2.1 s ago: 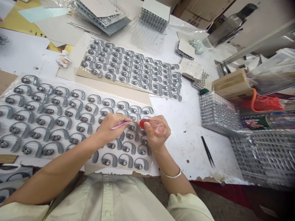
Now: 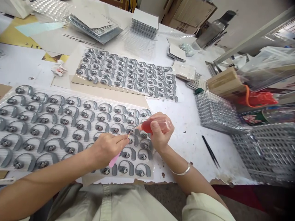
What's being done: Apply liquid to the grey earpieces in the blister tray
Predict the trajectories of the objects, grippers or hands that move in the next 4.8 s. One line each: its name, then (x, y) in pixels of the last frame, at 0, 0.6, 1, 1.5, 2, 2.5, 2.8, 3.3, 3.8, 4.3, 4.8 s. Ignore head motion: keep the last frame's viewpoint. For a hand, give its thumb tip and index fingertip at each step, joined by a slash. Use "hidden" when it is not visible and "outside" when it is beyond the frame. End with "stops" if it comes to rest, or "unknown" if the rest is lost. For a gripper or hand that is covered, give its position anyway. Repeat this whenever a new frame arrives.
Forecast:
squeeze bottle of red liquid: (155, 126) (148, 131) (146, 132) (146, 132) (147, 132) (147, 133) (149, 134) (149, 134) (149, 135) (149, 138) (148, 140)
right hand: (152, 122)/(152, 120) (141, 129)/(144, 125) (139, 130)/(141, 126) (139, 131)/(142, 127) (140, 130)/(143, 126) (139, 131)/(143, 128) (143, 133)/(146, 129) (142, 132)/(146, 128) (142, 133)/(146, 129) (141, 136)/(145, 132) (139, 139)/(143, 134)

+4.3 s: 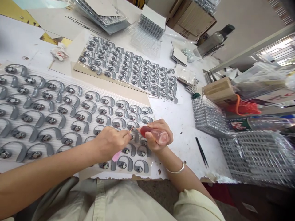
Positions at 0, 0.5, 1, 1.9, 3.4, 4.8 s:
squeeze bottle of red liquid: (154, 134) (152, 136) (153, 137) (152, 138) (178, 121) (151, 140)
pink applicator tool: (120, 150) (120, 148) (120, 144) (118, 137) (117, 133) (116, 167)
left hand: (121, 139)/(125, 138) (119, 139)/(125, 137) (118, 137)/(125, 136) (124, 134)/(129, 133) (127, 132)/(130, 132) (124, 151)/(127, 148)
right hand: (145, 132)/(150, 128) (143, 135)/(148, 130) (144, 136)/(149, 130) (141, 138)/(147, 132) (189, 113)/(179, 121) (141, 137)/(145, 134)

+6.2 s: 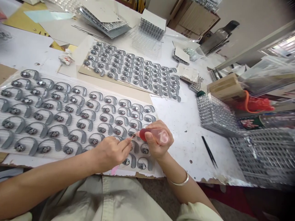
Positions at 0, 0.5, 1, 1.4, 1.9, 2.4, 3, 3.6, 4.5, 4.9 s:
squeeze bottle of red liquid: (153, 135) (154, 135) (155, 136) (159, 137) (156, 137) (156, 140) (157, 142) (156, 143) stops
pink applicator tool: (118, 161) (118, 162) (118, 162) (118, 161) (118, 162) (118, 160) (117, 160) (116, 159) (116, 153) (117, 152)
right hand: (146, 132)/(149, 129) (146, 132)/(150, 129) (146, 133)/(150, 132) (150, 134)/(154, 131) (148, 134)/(151, 132) (146, 136)/(152, 134) (147, 138)/(152, 135) (146, 139)/(152, 136) stops

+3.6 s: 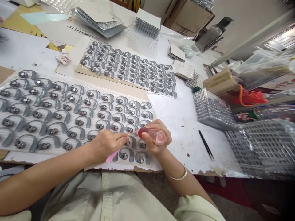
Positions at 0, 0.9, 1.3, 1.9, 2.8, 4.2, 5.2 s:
squeeze bottle of red liquid: (152, 135) (151, 136) (150, 136) (151, 136) (149, 136) (171, 114) (170, 147)
pink applicator tool: (114, 153) (114, 147) (115, 146) (114, 143) (114, 137) (111, 136) (108, 179)
left hand: (123, 141)/(128, 139) (121, 140)/(127, 139) (122, 138)/(127, 139) (123, 137)/(129, 137) (124, 136)/(129, 135) (124, 134)/(129, 133) (119, 160)/(125, 159)
right hand: (142, 132)/(147, 130) (142, 132)/(146, 130) (142, 134)/(145, 130) (142, 133)/(146, 130) (141, 134)/(145, 130) (183, 105)/(173, 112) (168, 144)/(170, 138)

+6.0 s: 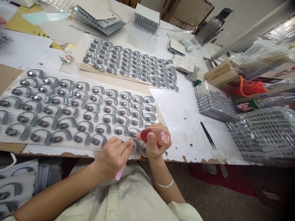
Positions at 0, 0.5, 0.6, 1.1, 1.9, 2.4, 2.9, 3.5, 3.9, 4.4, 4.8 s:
squeeze bottle of red liquid: (154, 136) (153, 136) (154, 136) (153, 136) (154, 138) (156, 138) (155, 138) (156, 141) stops
pink applicator tool: (122, 168) (122, 168) (122, 168) (122, 168) (121, 168) (121, 168) (121, 168) (121, 165) (120, 163) (118, 156) (115, 148)
left hand: (129, 149)/(133, 148) (128, 149)/(133, 148) (128, 149)/(132, 147) (128, 149)/(132, 148) (127, 149)/(132, 147) (128, 149)/(132, 147) (128, 149)/(132, 147) (128, 148)/(132, 148) (128, 146)/(133, 147) (128, 144)/(132, 145) (127, 142)/(129, 142)
right hand: (149, 133)/(150, 131) (147, 133)/(149, 130) (148, 133)/(149, 131) (147, 132)/(149, 131) (147, 134)/(150, 132) (152, 135)/(153, 133) (149, 135)/(152, 133) (150, 137)/(153, 136) (149, 137)/(152, 137) (150, 137)/(152, 137) (148, 139)/(151, 138)

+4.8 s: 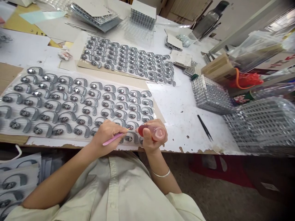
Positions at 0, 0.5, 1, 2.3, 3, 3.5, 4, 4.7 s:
squeeze bottle of red liquid: (152, 132) (149, 132) (148, 132) (152, 143) (150, 141) (149, 143) (150, 144) (155, 146)
pink applicator tool: (114, 139) (113, 133) (113, 134) (113, 171) (114, 173) stops
left hand: (125, 133)/(127, 133) (125, 131)/(128, 132) (125, 132)/(127, 132) (123, 151)/(129, 150) stops
right hand: (144, 128)/(147, 128) (141, 129)/(144, 128) (140, 129)/(144, 127) (148, 142)/(148, 136) (143, 139)/(145, 135) (143, 141)/(146, 136) (142, 142)/(146, 137) (152, 145)/(153, 139)

